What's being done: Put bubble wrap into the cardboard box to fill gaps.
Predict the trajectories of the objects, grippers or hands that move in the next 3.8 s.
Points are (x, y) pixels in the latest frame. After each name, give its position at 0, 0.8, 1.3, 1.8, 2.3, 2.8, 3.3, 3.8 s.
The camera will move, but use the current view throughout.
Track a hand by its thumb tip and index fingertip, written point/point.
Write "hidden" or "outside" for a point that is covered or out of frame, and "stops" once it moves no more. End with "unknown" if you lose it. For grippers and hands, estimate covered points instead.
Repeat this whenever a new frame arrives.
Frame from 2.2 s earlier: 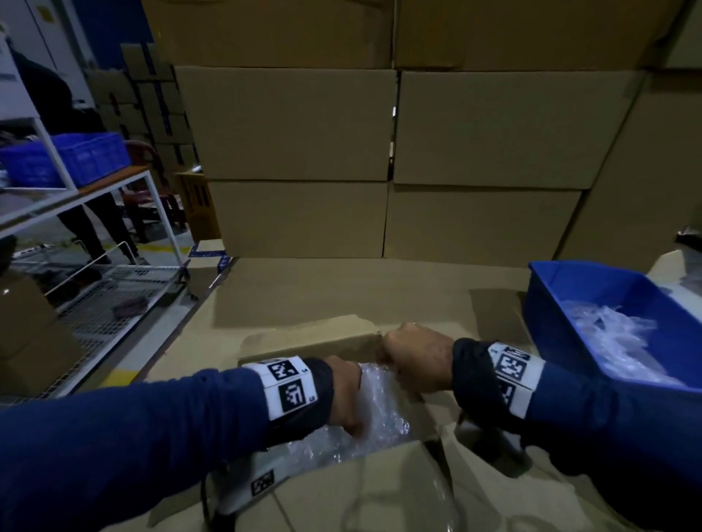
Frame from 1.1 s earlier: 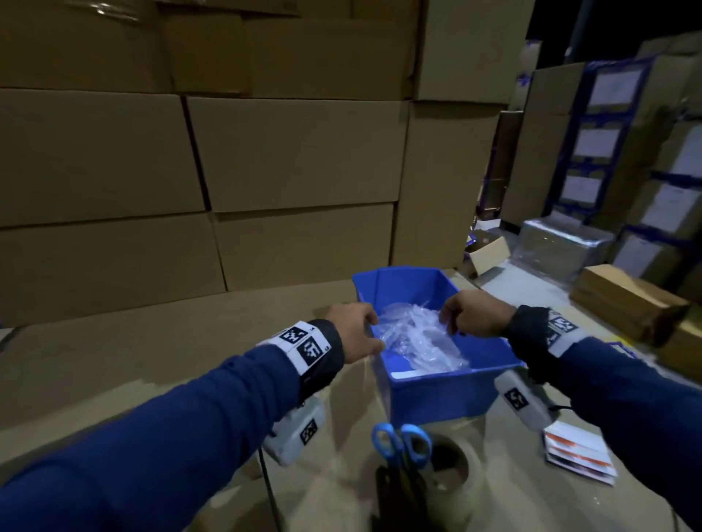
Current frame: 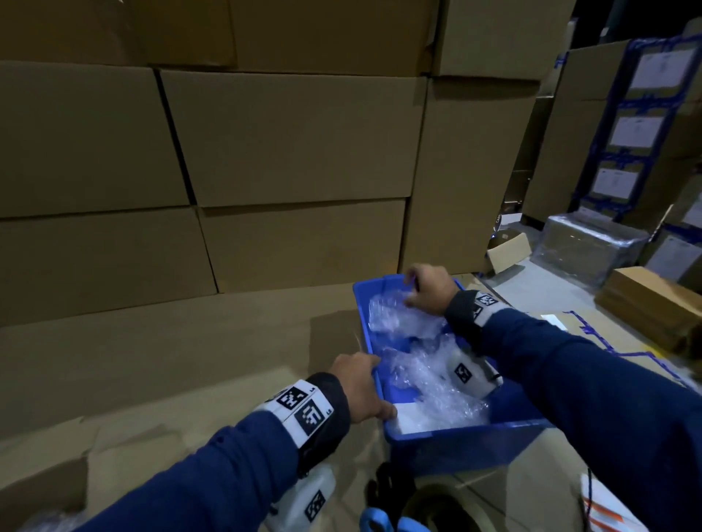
clear bubble wrap sheet: (401, 316) (266, 297) outside outside outside outside outside outside
left hand: (398, 411)/(383, 371) (256, 306)/(209, 279) outside unknown
right hand: (407, 302)/(407, 295) (281, 262)/(302, 270) outside outside outside (17, 471)/(42, 447) outside/(21, 463) (22, 466)/(11, 463)

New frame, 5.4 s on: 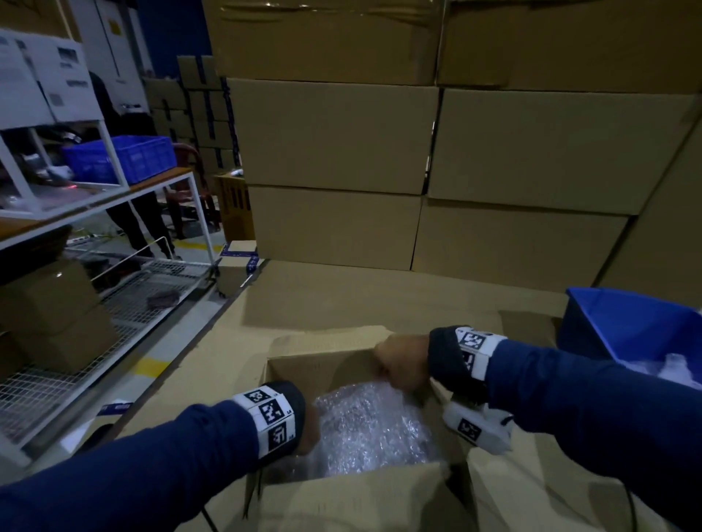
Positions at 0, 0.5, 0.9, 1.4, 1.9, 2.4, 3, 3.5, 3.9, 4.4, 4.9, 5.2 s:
clear bubble wrap sheet: (362, 428) (375, 437) (375, 437) (375, 437) (375, 437) (375, 437) (375, 437) (375, 437) (375, 437) (375, 437) hidden hidden
small crumpled bubble wrap piece: hidden hidden (666, 386) (666, 386) (669, 374) outside (590, 288) (411, 322) (354, 361) (406, 368) (414, 389) (412, 398)
left hand: (296, 440)/(294, 430) (432, 340)/(436, 325) (620, 343)/(618, 329) (640, 367)/(631, 343) (646, 374)/(626, 347) outside/(682, 317) (567, 291)/(557, 323) (384, 310)/(386, 351) (355, 391)/(330, 315) (405, 382)/(392, 335) (403, 389)/(401, 366) (406, 378)/(398, 381)
right hand: (389, 376)/(390, 378) (543, 320)/(551, 336) outside (700, 376)/(686, 369) (682, 362)/(694, 358) outside (626, 309)/(631, 285) (431, 342)/(439, 329) (396, 363)/(418, 391) (442, 384)/(436, 387) (444, 412)/(430, 415) (431, 440)/(426, 428)

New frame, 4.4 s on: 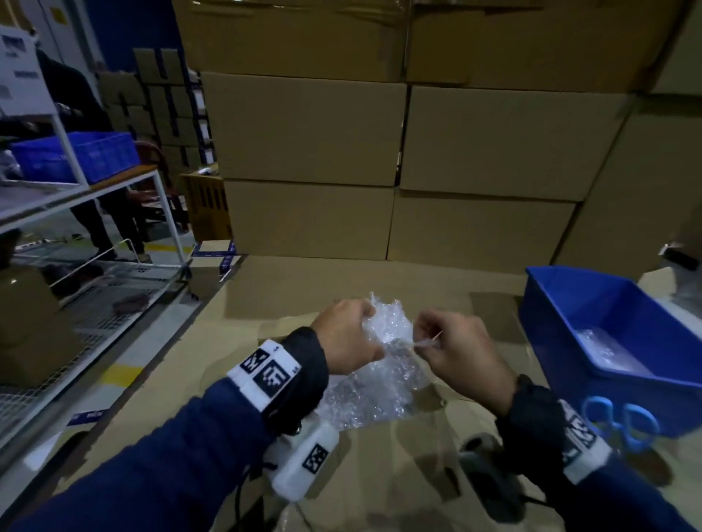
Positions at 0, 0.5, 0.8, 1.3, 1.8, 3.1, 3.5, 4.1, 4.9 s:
small crumpled bubble wrap piece: (388, 335) (396, 356) (394, 365) (393, 374) (392, 377) hidden hidden hidden hidden
clear bubble wrap sheet: hidden hidden hidden hidden hidden (632, 346) (632, 346) (606, 344) (666, 271)
left hand: (388, 345)/(375, 307) (386, 357)/(383, 338) (388, 348)/(380, 352) (391, 357)/(399, 358) (386, 353)/(398, 362) (610, 330)/(607, 320) (578, 342)/(563, 306) (568, 346)/(560, 309) (609, 304)/(604, 246)
right hand: (421, 345)/(416, 346) (423, 372)/(411, 376) (413, 399)/(407, 391) (416, 410)/(411, 403) (412, 404)/(412, 401) (667, 346)/(664, 357) (632, 344)/(597, 347) (616, 353)/(624, 361) (644, 258)/(636, 261)

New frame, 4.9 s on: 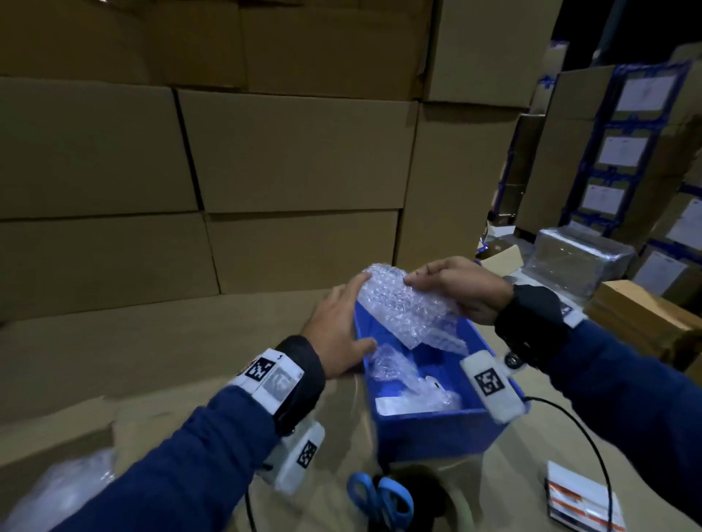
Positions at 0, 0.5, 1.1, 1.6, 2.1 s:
clear bubble wrap sheet: (406, 307) (155, 369) outside outside outside
left hand: (378, 343)/(371, 274) (135, 327)/(128, 355) outside outside outside
right hand: (409, 283)/(404, 287) (197, 289)/(219, 296) outside outside (12, 514)/outside

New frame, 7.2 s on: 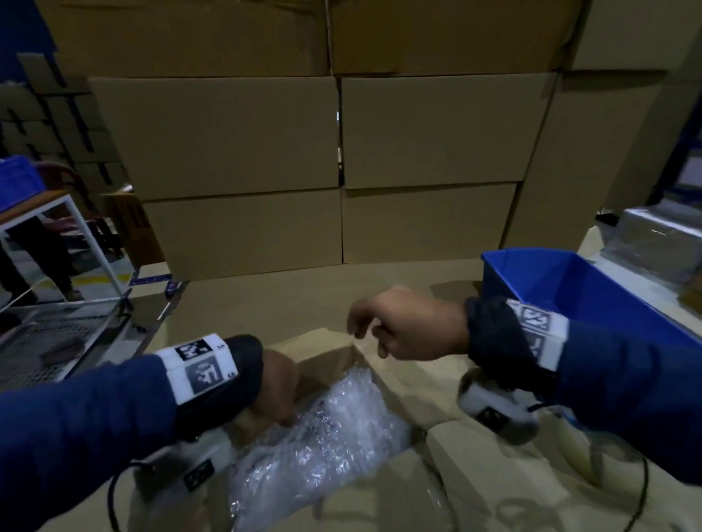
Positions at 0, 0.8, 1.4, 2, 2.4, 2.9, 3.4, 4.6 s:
large clear bubble wrap sheet: hidden (585, 329) (573, 329) (613, 279) (627, 288) (590, 266) (401, 328) (357, 378)
left hand: (290, 417)/(269, 421) (535, 293)/(524, 284) (549, 316)/(536, 292) (584, 275)/(552, 222) (574, 250)/(561, 256) (512, 235)/(495, 247) (287, 319)/(265, 326) (295, 399)/(271, 382)
right hand: (375, 334)/(348, 333) (645, 296)/(598, 299) (567, 322)/(586, 320) (631, 257)/(607, 253) (665, 263)/(634, 264) (619, 234)/(600, 242) (417, 299)/(401, 287) (404, 304)/(407, 315)

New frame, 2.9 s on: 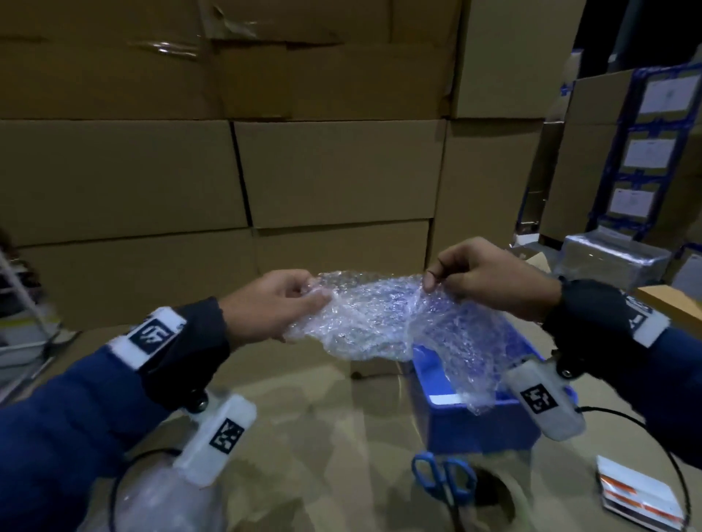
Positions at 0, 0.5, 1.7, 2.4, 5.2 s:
large clear bubble wrap sheet: (411, 324) (176, 413) (83, 490) (86, 508) outside
left hand: (334, 293)/(315, 307) (6, 419)/outside outside outside/(12, 510) outside/(91, 517)
right hand: (450, 286)/(428, 296) (190, 378)/(168, 366) (170, 386)/(184, 397) (134, 405)/(138, 384) (175, 495)/(181, 488)

